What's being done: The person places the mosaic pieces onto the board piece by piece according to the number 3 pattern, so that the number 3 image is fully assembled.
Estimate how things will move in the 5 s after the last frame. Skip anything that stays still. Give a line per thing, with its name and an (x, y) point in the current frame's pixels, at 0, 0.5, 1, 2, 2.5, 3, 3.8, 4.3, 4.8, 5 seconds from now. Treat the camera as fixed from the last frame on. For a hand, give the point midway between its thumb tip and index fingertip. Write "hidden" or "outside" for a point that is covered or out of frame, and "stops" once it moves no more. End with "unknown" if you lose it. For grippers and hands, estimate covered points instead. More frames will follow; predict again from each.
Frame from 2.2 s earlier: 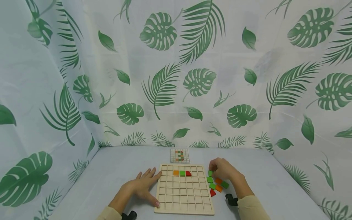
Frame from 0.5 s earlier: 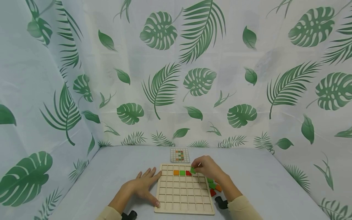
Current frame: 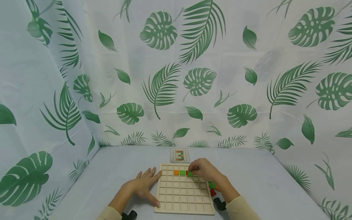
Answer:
right hand: (195, 172) (195, 175) (194, 177) (194, 178) (194, 178) (194, 179) (198, 171) (203, 169) (208, 169) (211, 170)

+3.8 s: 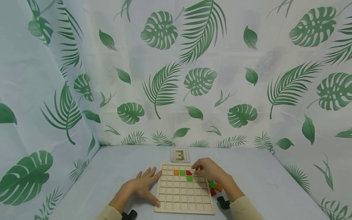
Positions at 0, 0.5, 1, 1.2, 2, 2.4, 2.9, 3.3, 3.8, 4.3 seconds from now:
right hand: (198, 171) (203, 169) (209, 169) (211, 170) (219, 172) (222, 176) (223, 180) (224, 180) (221, 178) (220, 177)

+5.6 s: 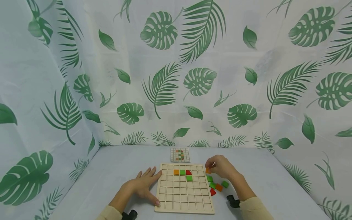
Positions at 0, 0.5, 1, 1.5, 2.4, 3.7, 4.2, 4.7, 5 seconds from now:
orange square mosaic tile: (208, 170) (204, 170) (199, 172) (195, 174) (190, 181) (190, 184) stops
right hand: (213, 169) (209, 169) (203, 170) (199, 172) (195, 180) (195, 182) stops

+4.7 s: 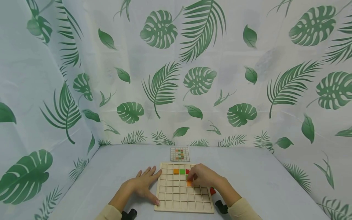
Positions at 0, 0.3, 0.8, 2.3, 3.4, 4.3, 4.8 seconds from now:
right hand: (195, 183) (195, 183) (197, 179) (209, 173) (213, 178) stops

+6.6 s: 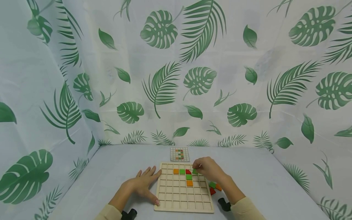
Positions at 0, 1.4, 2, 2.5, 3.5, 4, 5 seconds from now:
green square mosaic tile: (195, 172) (189, 176) (186, 178) (184, 181) (183, 183) stops
right hand: (200, 170) (193, 172) (191, 176) (190, 178) (189, 182) stops

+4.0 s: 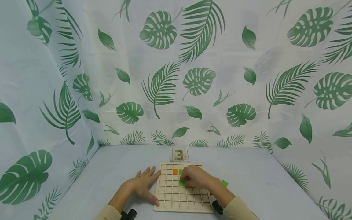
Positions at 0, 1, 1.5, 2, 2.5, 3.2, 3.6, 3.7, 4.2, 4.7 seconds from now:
right hand: (187, 183) (188, 183) (187, 179) (194, 171) (199, 170) (209, 169) (211, 171) (212, 172) (216, 177) (219, 181)

